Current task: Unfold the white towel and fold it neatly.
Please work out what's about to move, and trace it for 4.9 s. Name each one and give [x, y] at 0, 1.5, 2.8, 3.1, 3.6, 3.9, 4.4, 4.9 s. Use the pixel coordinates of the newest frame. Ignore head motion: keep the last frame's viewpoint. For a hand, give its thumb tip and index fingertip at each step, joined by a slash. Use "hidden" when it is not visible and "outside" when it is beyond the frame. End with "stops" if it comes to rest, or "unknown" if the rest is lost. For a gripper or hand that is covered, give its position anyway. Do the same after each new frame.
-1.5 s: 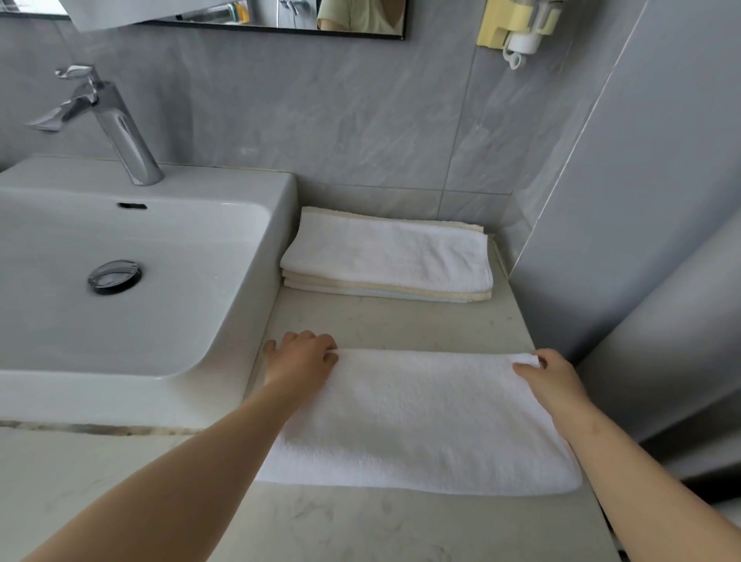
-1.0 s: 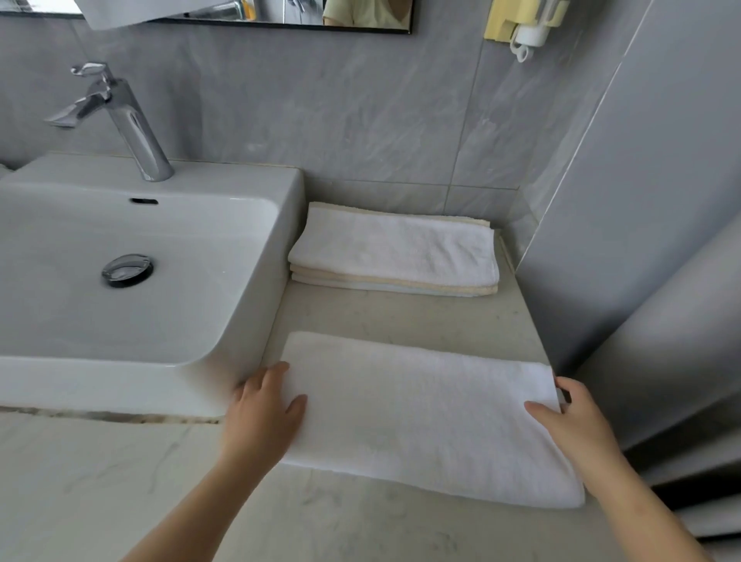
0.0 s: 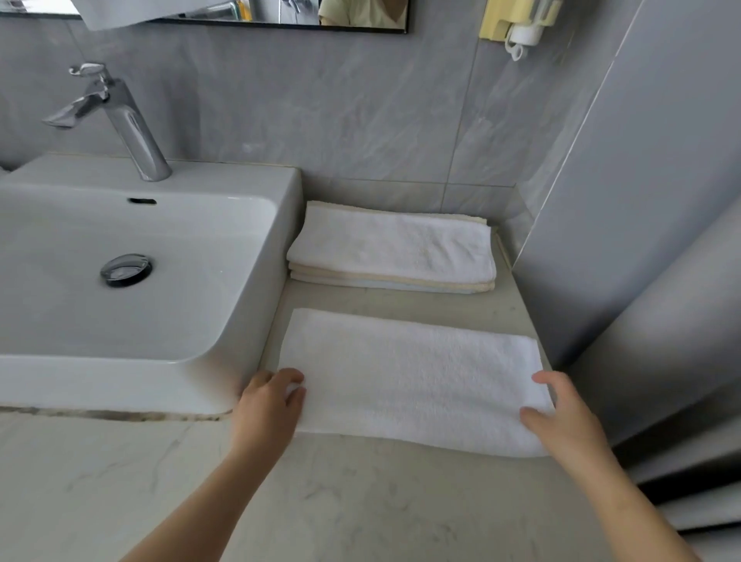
plain white folded towel: [411, 380] [410, 399] [400, 379] [406, 288] [398, 256] [394, 259] [393, 241] [393, 241]
left hand: [295, 387]/[296, 373] [326, 353]/[313, 329] [329, 329]/[316, 314] [331, 241]/[317, 226] [354, 224]/[342, 203] [357, 229]/[348, 215] [365, 260]/[359, 243] [303, 430]/[296, 397]
right hand: [525, 415]/[531, 381] [492, 374]/[526, 346] [469, 382]/[469, 365] [481, 274]/[482, 260] [437, 238]/[447, 223] [434, 241]/[444, 225] [404, 270]/[414, 254] [336, 392]/[341, 357]

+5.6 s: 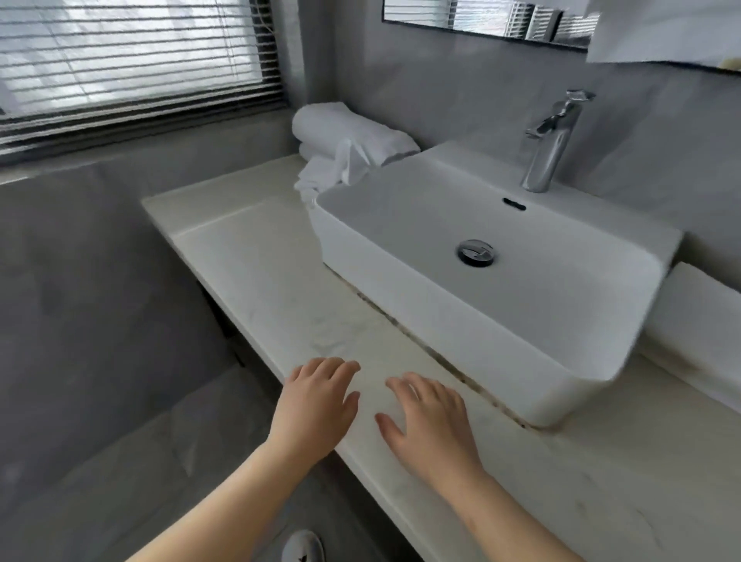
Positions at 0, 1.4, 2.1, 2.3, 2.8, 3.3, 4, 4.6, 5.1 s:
white towel with gold hotel logo: [330, 176] [330, 176] [330, 176] [321, 182] [299, 197] [250, 216] [263, 252] [294, 299] [406, 423]
left hand: [353, 412]/[353, 377] [232, 219]/[238, 201] [258, 195]/[267, 185] [263, 203]/[271, 193] [237, 214]/[246, 199] [237, 222]/[236, 207] [237, 228]/[245, 231] [278, 264]/[286, 267] [383, 368]/[364, 379]
right hand: [372, 405]/[382, 368] [246, 219]/[251, 203] [298, 198]/[307, 177] unknown

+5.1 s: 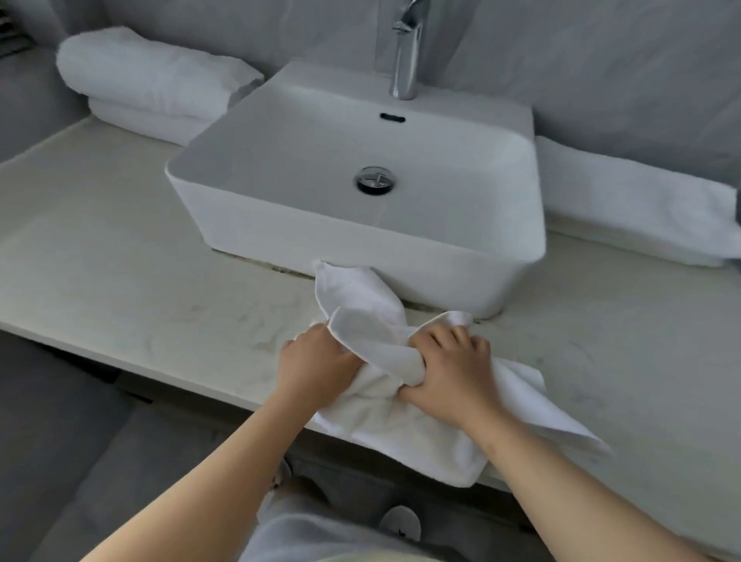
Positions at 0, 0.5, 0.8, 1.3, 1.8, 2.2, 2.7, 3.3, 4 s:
white towel with gold hotel logo: [405, 377] [541, 387] [562, 372] [614, 355] [622, 333] [661, 322] outside [638, 375] [628, 370]
left hand: [357, 336]/[345, 356] [519, 340]/[497, 341] [524, 322]/[515, 337] [585, 307]/[579, 325] [606, 286]/[592, 296] [621, 270]/[604, 265] outside [627, 288]/[576, 246] [589, 264]/[564, 235]
right hand: [392, 384]/[404, 345] [546, 384]/[553, 352] [564, 372]/[570, 340] [629, 350]/[615, 324] [642, 325]/[656, 308] [695, 297]/[702, 287] outside [684, 300]/[702, 320] [711, 312]/[736, 298]

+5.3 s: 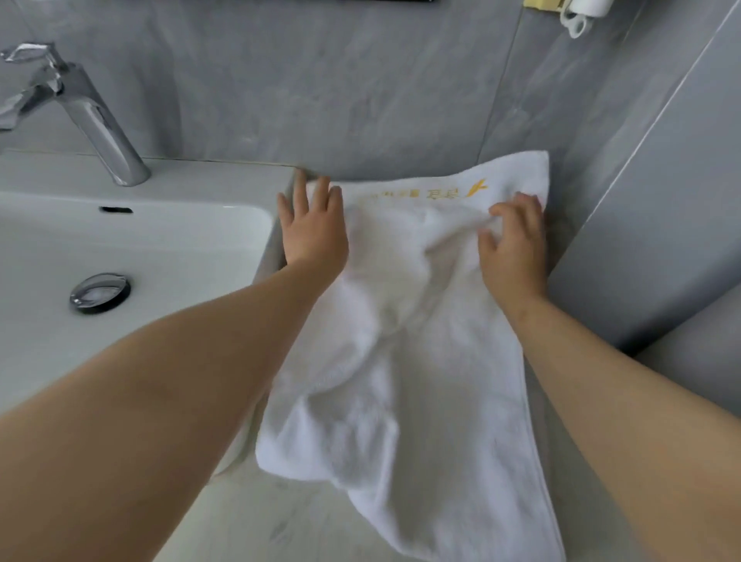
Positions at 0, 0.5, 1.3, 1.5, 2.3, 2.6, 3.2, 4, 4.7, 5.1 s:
white towel with gold hotel logo: [411, 359] [417, 366] [409, 373] [409, 364] [410, 312] [409, 306] [419, 338] [410, 351] [416, 375] [427, 376]
left hand: [338, 217]/[333, 189] [369, 320]/[356, 288] [329, 475]/[336, 447] [321, 423]/[320, 418] [397, 389]/[378, 351] [357, 380]/[367, 370] [340, 325]/[352, 308] [347, 453]/[373, 429] [320, 399]/[330, 349] [279, 356]/[288, 355]
right hand: [485, 231]/[493, 212] [474, 361]/[486, 330] [443, 539]/[434, 495] [455, 470]/[456, 464] [444, 415]/[454, 390] [454, 401]/[449, 391] [476, 390]/[476, 373] [446, 445]/[450, 450] [538, 385]/[534, 397] [603, 376]/[607, 378]

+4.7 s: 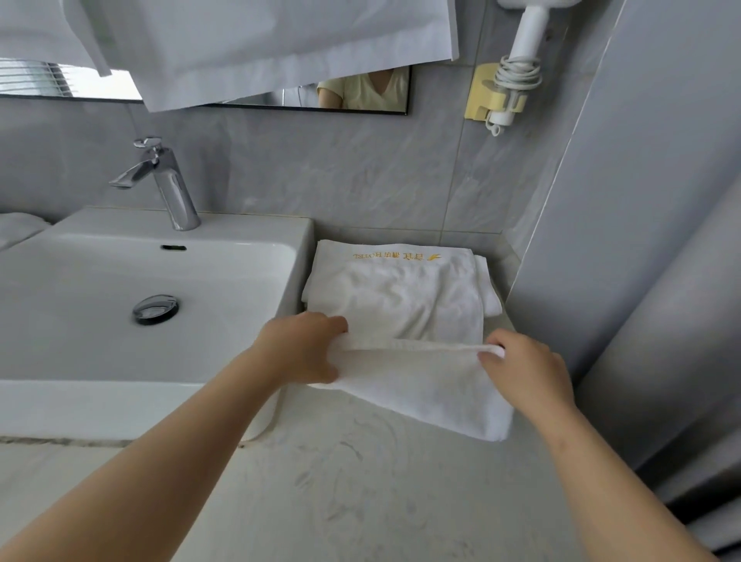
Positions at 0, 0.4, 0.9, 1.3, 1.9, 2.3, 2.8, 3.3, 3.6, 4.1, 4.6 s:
white towel with gold hotel logo: [405, 342] [412, 335] [402, 400] [408, 422] [410, 409] [416, 421] [409, 454] [405, 471] [410, 462] [404, 419] [405, 398]
left hand: [339, 358]/[345, 327] [314, 322]/[321, 317] [332, 392]/[319, 404] [327, 422]/[315, 437] [331, 392]/[328, 399] [326, 386]/[323, 399] [334, 407]/[324, 417] [327, 414]/[309, 433] [315, 349]/[304, 370] [307, 298]/[313, 302] [318, 305]/[322, 301]
right hand: [488, 345]/[486, 355] [528, 334]/[532, 337] [488, 404]/[488, 417] [497, 439]/[496, 450] [497, 421]/[509, 438] [513, 424]/[534, 443] [495, 438]/[502, 446] [492, 445]/[496, 458] [512, 389]/[503, 390] [506, 308]/[511, 323] [478, 298]/[479, 306]

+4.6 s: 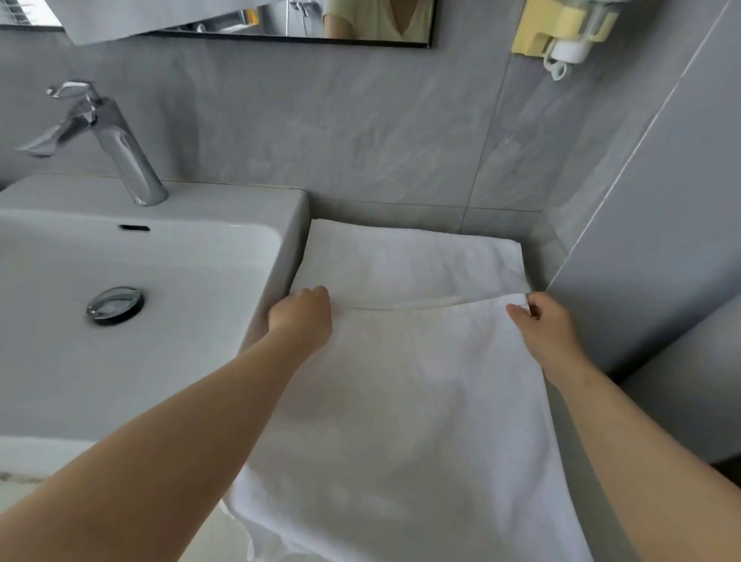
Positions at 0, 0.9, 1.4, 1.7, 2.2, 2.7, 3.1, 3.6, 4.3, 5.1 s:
white towel with gold hotel logo: [411, 429] [422, 435] [439, 476] [449, 507] outside outside [508, 531] [441, 488] [435, 412] [436, 408]
left hand: [308, 308]/[313, 301] [344, 311]/[328, 317] [298, 312]/[298, 315] [283, 288]/[262, 307] [300, 424]/[305, 382] [458, 519]/[431, 433] [317, 394]/[331, 381] [306, 360]/[285, 347] [337, 245]/[328, 270] [330, 411]/[308, 365]
right hand: [509, 305]/[510, 315] [523, 310]/[529, 318] [611, 323]/[620, 333] [706, 326]/[725, 339] [694, 352]/[720, 353] [610, 356]/[628, 360] [662, 346]/[685, 353] [629, 323]/[653, 289] [572, 282]/[572, 275] [557, 417]/[562, 398]

